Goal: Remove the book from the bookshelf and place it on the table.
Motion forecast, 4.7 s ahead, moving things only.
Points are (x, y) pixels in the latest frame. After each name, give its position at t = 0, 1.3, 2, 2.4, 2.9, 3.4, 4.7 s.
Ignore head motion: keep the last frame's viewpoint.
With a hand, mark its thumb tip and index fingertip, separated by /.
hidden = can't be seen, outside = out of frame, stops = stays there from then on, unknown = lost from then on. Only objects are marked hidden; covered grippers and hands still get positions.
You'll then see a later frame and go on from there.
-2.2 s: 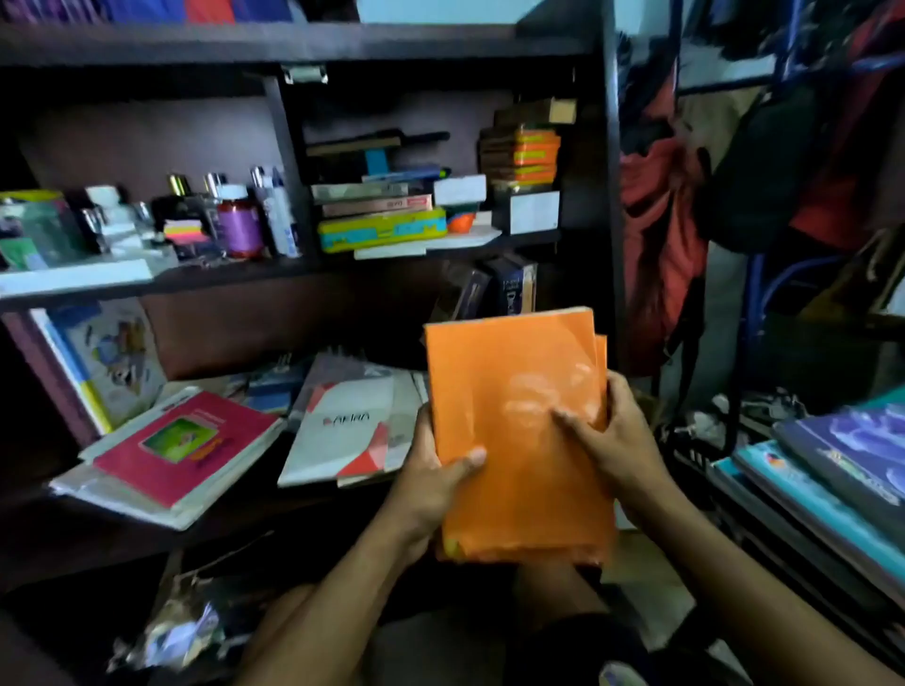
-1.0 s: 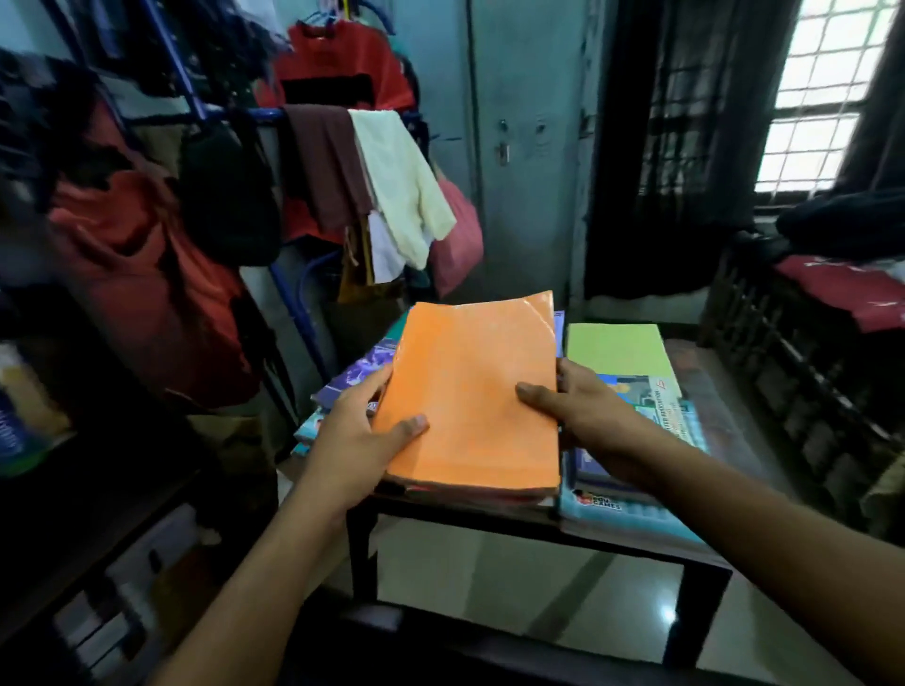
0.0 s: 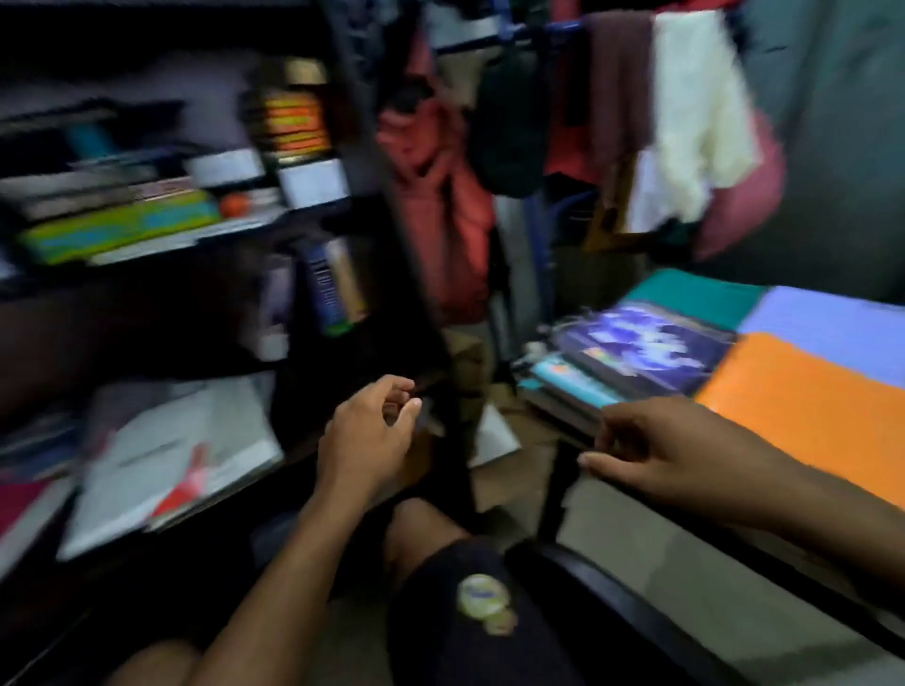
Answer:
Hindi English Malayalam dictionary: (346, 280) (346, 280) (346, 280) (333, 266) (318, 279) (329, 283) (344, 329)
blue Oxford English dictionary: (322, 287) (322, 287) (322, 287) (306, 272) (289, 287) (293, 286) (268, 311)
white and red Akira notebook stack: (163, 460) (184, 454) (160, 484) stops
purple and white box: (269, 307) (269, 307) (269, 307) (269, 307) (248, 310) (231, 313) (231, 313)
left hand: (416, 403)/(411, 388) (185, 473)/(127, 441) (330, 322)/(297, 307) (335, 324)/(295, 299) (326, 327)/(281, 311) (347, 333)/(291, 313) (336, 358)/(275, 330)
right hand: (578, 457)/(617, 464) (209, 436)/(240, 433) (337, 315)/(355, 293) (316, 309)/(332, 291) (319, 311)/(324, 291) (329, 321)/(338, 310) (354, 366)/(373, 332)

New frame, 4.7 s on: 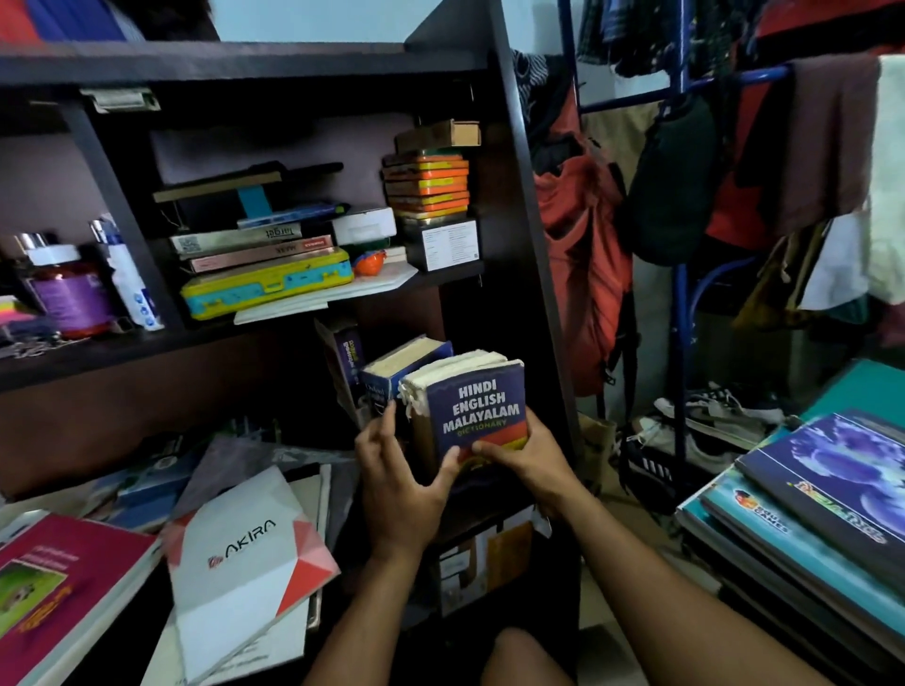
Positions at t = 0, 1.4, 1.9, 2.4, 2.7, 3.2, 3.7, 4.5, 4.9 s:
Hindi English Malayalam dictionary: (470, 413) outside outside hidden hidden hidden outside stops
blue Oxford English dictionary: (400, 371) (400, 371) (400, 371) (400, 371) (400, 371) (432, 418) (750, 557) outside outside

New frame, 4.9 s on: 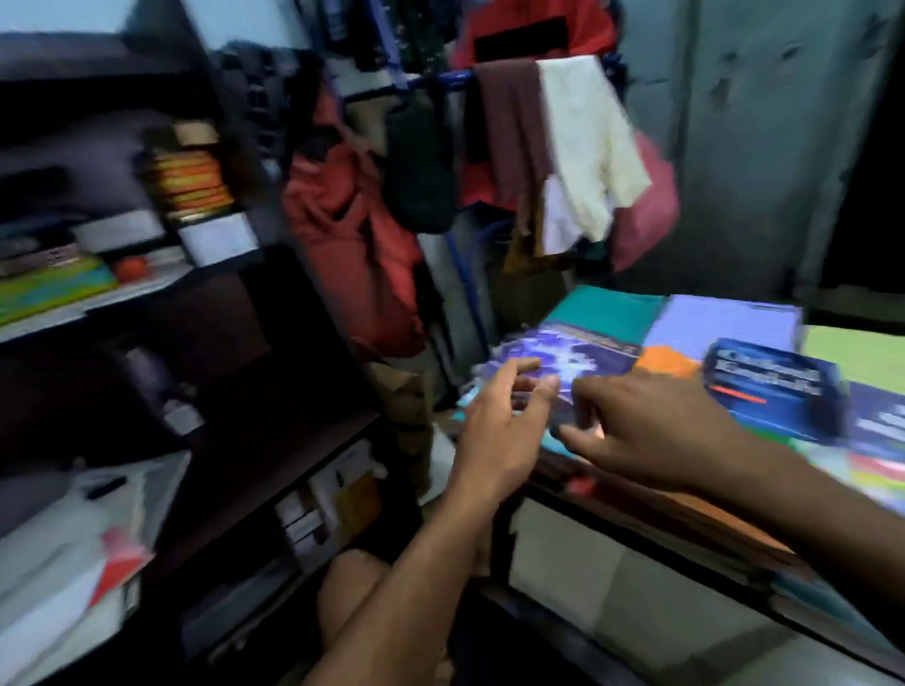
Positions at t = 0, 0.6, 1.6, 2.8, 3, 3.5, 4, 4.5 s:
white and red Akira notebook stack: (64, 580) (47, 581) (186, 430) (594, 242) (618, 277) (629, 303) (615, 299) hidden
left hand: (556, 379)/(546, 368) outside (187, 462)/(109, 450) (571, 263)/(558, 254) (598, 288)/(579, 292) (590, 313)/(570, 309) (548, 301)/(533, 294) (69, 491)/(51, 484)
right hand: (552, 425)/(590, 417) (114, 567)/(166, 553) (222, 458)/(222, 410) (620, 255)/(629, 277) (617, 305)/(626, 307) (608, 316)/(629, 311) (581, 327)/(591, 303) (71, 523)/(91, 482)

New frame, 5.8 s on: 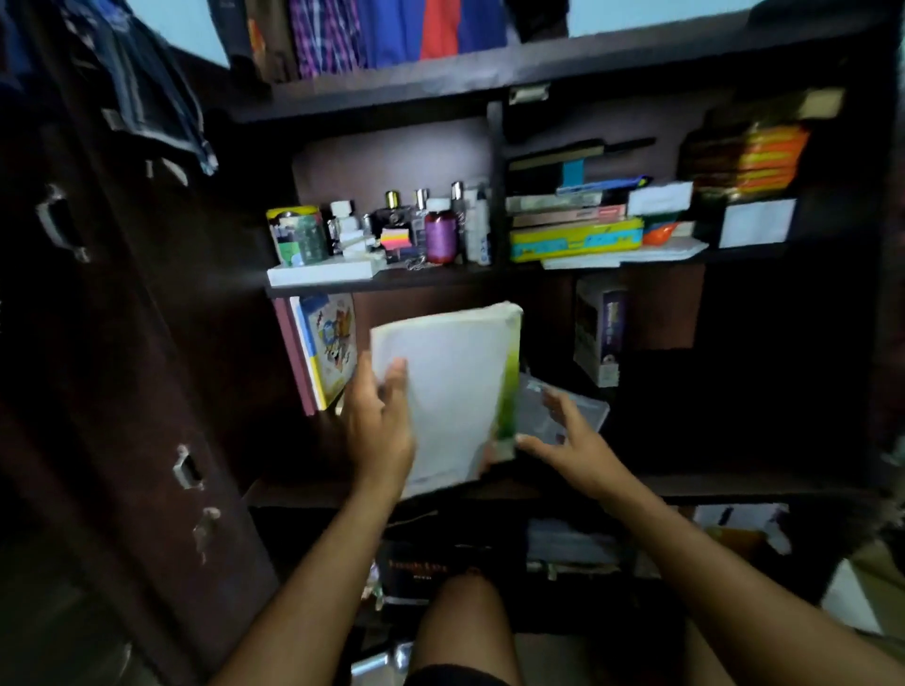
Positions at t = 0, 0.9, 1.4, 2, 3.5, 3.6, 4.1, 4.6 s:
stack of pink and white booklets: (445, 396) (538, 426) (543, 419) (585, 374) hidden hidden hidden hidden
left hand: (399, 359)/(390, 353) (508, 411)/(467, 406) (509, 412)/(473, 397) (580, 364)/(560, 349) unknown
right hand: (515, 439)/(537, 392) (558, 405)/(581, 387) (572, 398)/(586, 389) (621, 380)/(624, 369) unknown

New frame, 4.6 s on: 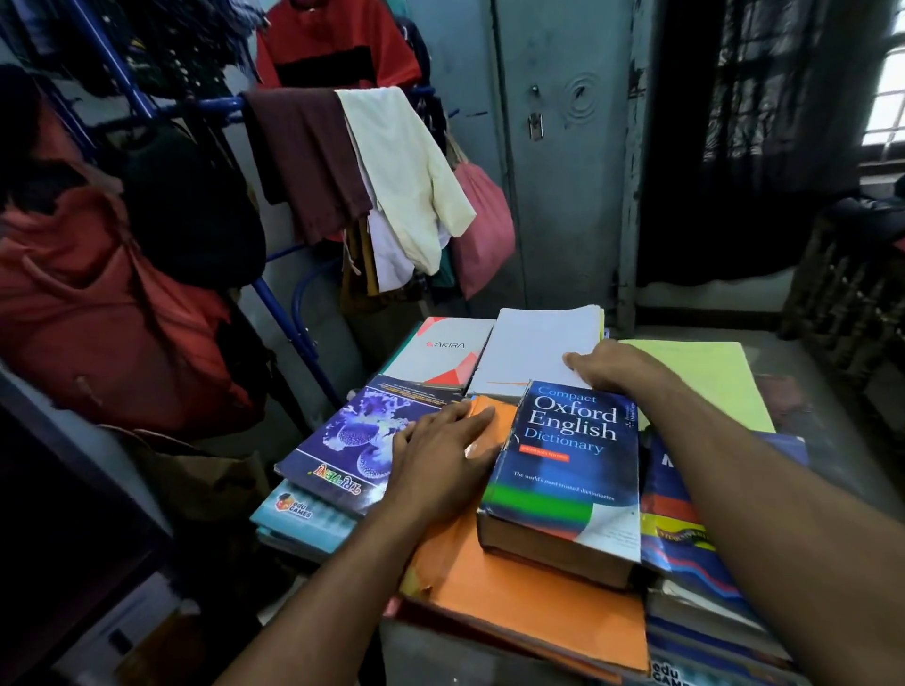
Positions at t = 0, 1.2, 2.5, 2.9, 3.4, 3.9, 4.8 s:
green book with cream and blue book: outside outside outside outside outside outside (68, 639)
right hand: (567, 353)/(598, 362) outside outside outside outside outside (104, 626)/(97, 588)

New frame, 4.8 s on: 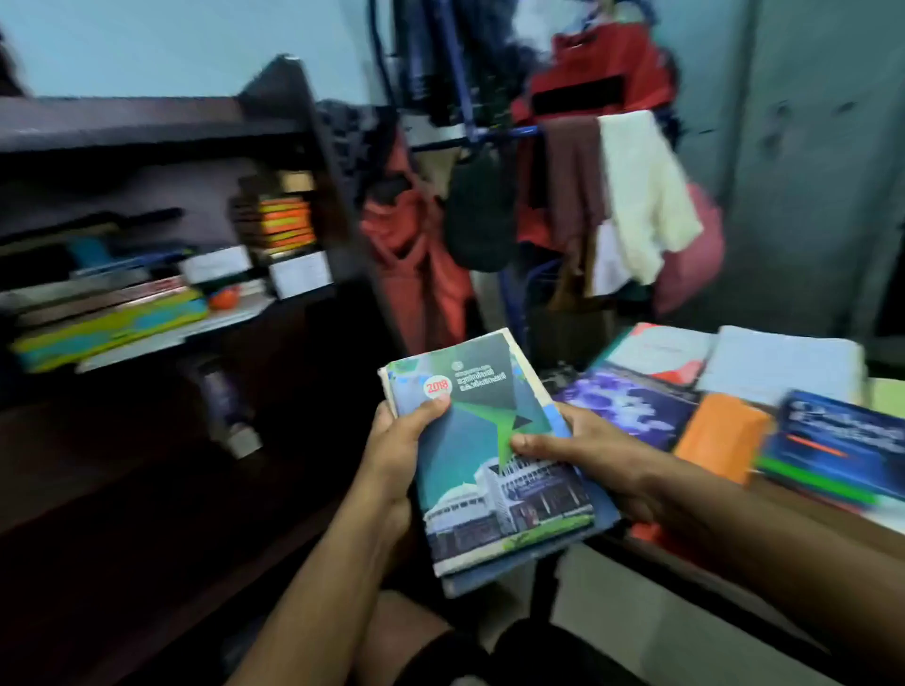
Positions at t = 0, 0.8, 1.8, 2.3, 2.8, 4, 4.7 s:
green book with cream and blue book: (488, 455) outside hidden hidden hidden hidden hidden
left hand: (451, 401)/(439, 387) outside/(846, 435) (335, 438)/(337, 446) outside outside outside outside
right hand: (515, 452)/(499, 434) outside (359, 438)/(364, 407) outside outside outside outside

